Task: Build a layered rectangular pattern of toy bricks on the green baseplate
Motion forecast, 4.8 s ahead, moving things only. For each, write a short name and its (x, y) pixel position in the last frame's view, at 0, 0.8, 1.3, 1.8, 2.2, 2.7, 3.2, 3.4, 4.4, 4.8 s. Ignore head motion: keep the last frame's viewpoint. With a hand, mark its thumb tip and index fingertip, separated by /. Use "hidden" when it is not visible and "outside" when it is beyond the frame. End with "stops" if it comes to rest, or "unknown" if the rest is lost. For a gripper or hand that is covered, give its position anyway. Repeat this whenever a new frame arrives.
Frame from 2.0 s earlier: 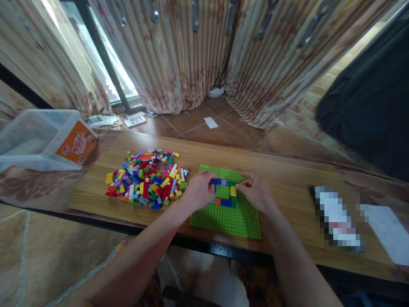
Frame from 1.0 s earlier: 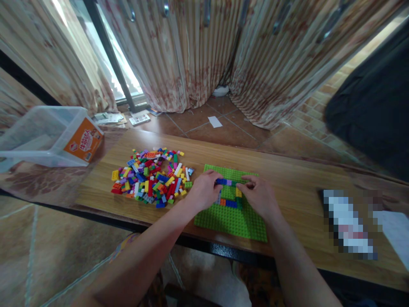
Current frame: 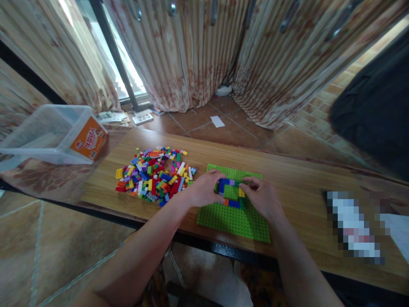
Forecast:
left hand: (225, 203)/(228, 181) (217, 199)/(229, 181) (217, 199)/(228, 181) (220, 201)/(230, 182) (221, 201)/(229, 187) (220, 202)/(228, 181) (209, 177)/(218, 166) (187, 162)/(194, 153) (190, 170)/(196, 168) (182, 172)/(193, 168)

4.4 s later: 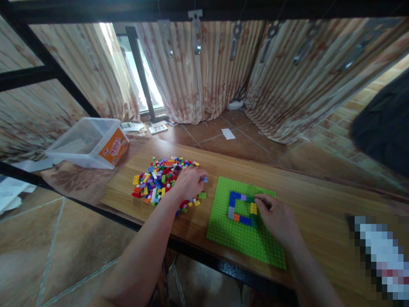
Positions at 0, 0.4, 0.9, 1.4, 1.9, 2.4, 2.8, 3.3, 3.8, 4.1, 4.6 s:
long white brick: hidden (201, 184) (204, 182) (242, 196) (245, 199) stops
left hand: (201, 181)/(208, 179) (194, 182)/(205, 179) (197, 180)/(205, 180) (235, 193)/(242, 189) (242, 199)/(248, 193) (237, 199)/(246, 192) (233, 196)/(242, 187) (233, 196)/(238, 185) stops
right hand: (257, 199)/(253, 199) (257, 200)/(253, 199) (257, 200)/(253, 199) (258, 195)/(254, 193) (249, 202)/(243, 201) (248, 203)/(245, 204) (249, 202)/(247, 202) (255, 201)/(251, 199) stops

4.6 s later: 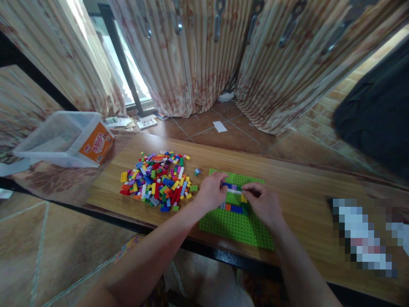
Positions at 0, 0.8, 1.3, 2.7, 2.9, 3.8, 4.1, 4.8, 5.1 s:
left hand: (223, 187)/(229, 178) (229, 190)/(234, 188) (229, 190)/(234, 188) (181, 172)/(180, 170) (180, 173)/(178, 170) (180, 169)/(181, 169) (178, 167)/(180, 169) (180, 172)/(184, 169) (181, 166)/(186, 162)
right hand: (244, 191)/(241, 190) (237, 192)/(232, 186) (237, 190)/(234, 186) (245, 188)/(243, 185) stops

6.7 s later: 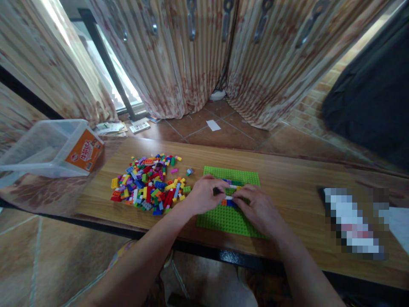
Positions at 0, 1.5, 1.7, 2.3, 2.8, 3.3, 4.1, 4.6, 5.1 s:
left hand: (223, 194)/(231, 191) (222, 194)/(233, 194) (222, 194)/(235, 191) (214, 179)/(221, 174) (208, 177)/(215, 171) (212, 180)/(219, 176) (224, 193)/(228, 181) (225, 197)/(229, 182) (225, 197)/(229, 182)
right hand: (234, 198)/(231, 202) (239, 197)/(235, 198) (239, 196)/(235, 198) (251, 181)/(249, 182) (219, 202)/(224, 179) (222, 204)/(223, 183) stops

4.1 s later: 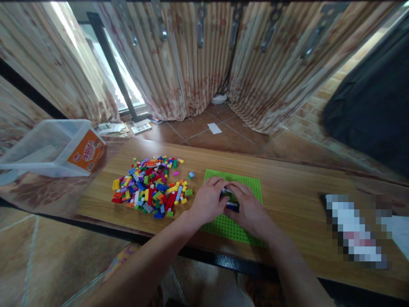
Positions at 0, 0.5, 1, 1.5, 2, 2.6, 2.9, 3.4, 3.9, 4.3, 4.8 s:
left hand: (226, 198)/(230, 185) (227, 201)/(231, 186) (227, 201)/(231, 186) (223, 203)/(231, 191) (223, 203)/(231, 190) (223, 203)/(231, 190) (223, 203)/(231, 190) (203, 175)/(208, 168) (172, 173)/(178, 167) (190, 178)/(194, 172) (191, 171)/(198, 168)
right hand: (226, 207)/(223, 187) (228, 207)/(223, 187) (226, 208)/(223, 187) (239, 207)/(229, 187) (239, 207)/(226, 190) (239, 207)/(225, 191) (238, 207)/(225, 191) (217, 210)/(222, 185) stops

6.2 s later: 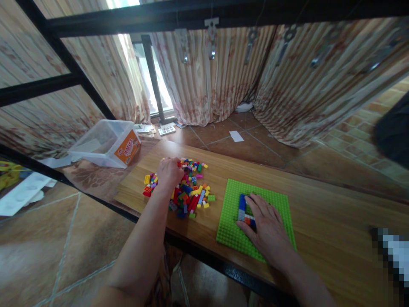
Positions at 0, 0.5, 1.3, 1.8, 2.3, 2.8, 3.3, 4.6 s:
orange brick: (180, 163) (218, 168) (257, 210) (253, 208) stops
left hand: (179, 168)/(181, 164) (216, 169)/(220, 166) (249, 200)/(252, 200) (241, 199)/(246, 195) (242, 203)/(249, 206) (243, 205)/(250, 208) (243, 206)/(248, 206) (242, 204)/(248, 204)
right hand: (239, 220)/(244, 198) (246, 218)/(252, 194) (258, 212)/(254, 207) (255, 211)/(251, 205) (256, 213)/(252, 207) (254, 214)/(251, 205) (256, 210)/(252, 207) (254, 209)/(251, 207)

